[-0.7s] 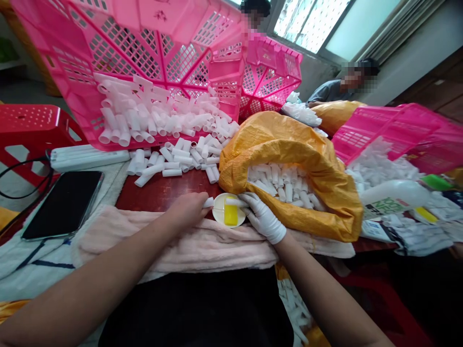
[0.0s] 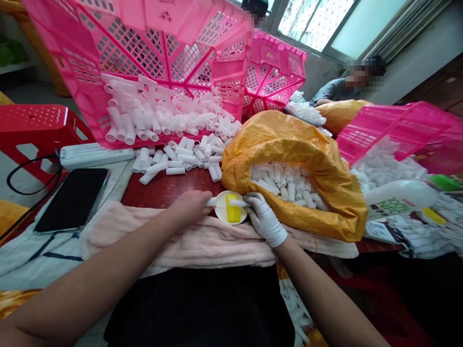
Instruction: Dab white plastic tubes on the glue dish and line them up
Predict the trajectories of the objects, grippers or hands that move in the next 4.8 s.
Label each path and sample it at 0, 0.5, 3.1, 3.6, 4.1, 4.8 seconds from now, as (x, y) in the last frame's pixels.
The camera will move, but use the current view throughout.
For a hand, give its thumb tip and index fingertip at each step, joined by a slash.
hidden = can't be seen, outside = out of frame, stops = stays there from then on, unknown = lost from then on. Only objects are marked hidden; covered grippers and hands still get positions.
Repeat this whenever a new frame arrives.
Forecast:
white plastic tube: hidden hidden (190, 166) (203, 196) (206, 199) (209, 202)
left hand: (213, 206)/(207, 206) (220, 204)/(216, 203) (190, 168)/(192, 161) (203, 197)/(204, 195) (204, 205)/(204, 206) (206, 206)/(206, 207)
right hand: (246, 204)/(240, 200) (251, 195)/(250, 191) unknown

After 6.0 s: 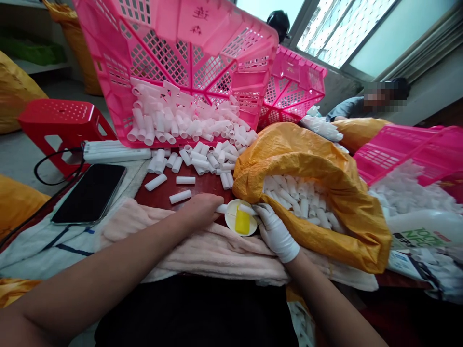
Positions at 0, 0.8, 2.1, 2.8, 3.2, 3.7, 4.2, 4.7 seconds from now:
white plastic tube: (221, 208) (220, 209) (230, 230) hidden hidden hidden hidden hidden
narrow white plastic tube: (247, 209) (247, 214) (241, 230) hidden hidden hidden hidden hidden
white plastic tube: (180, 197) (180, 197) (180, 197) (213, 194) (221, 205) stops
left hand: (217, 211)/(217, 212) (217, 211)/(216, 213) (237, 243)/(230, 239) (207, 199)/(204, 199) (219, 209)/(217, 209) stops
right hand: (256, 214)/(248, 206) (255, 218)/(250, 208) (239, 214)/(232, 223) (344, 267)/(339, 254) (281, 183)/(287, 183) (255, 209)/(247, 204) (258, 213)/(251, 205) (255, 217)/(250, 208)

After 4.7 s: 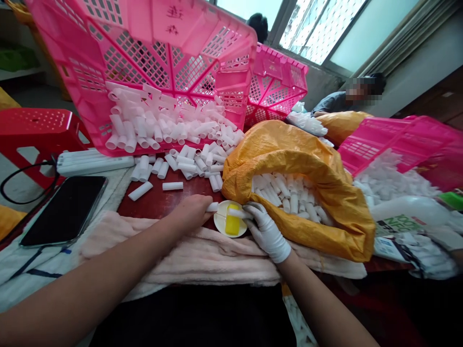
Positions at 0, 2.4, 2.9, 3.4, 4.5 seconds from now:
white plastic tube: (173, 186) (209, 204) (213, 208) (215, 208) (210, 208)
right hand: (247, 218)/(241, 209) (281, 177)/(283, 179) (255, 206)/(250, 204) (248, 215)/(240, 209) (253, 212)/(250, 207)

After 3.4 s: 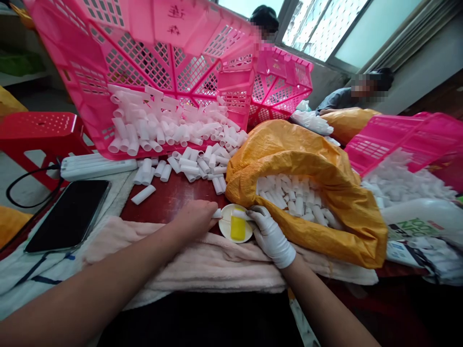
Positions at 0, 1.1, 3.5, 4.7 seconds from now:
white plastic tube: (143, 195) (143, 195) (212, 214) (217, 217)
right hand: (250, 220)/(242, 214) (256, 217)/(253, 213) (291, 166)/(292, 168) (248, 217)/(241, 210)

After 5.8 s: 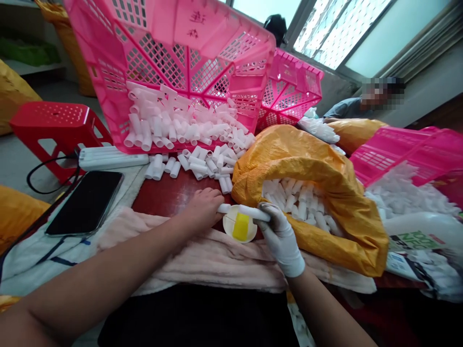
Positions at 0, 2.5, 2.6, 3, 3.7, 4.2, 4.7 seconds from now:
white plastic tube: hidden hidden hidden (225, 207) (226, 209) (226, 208) (235, 215)
narrow white plastic tube: hidden hidden (254, 208) (246, 209) (248, 218) (247, 224) (254, 217)

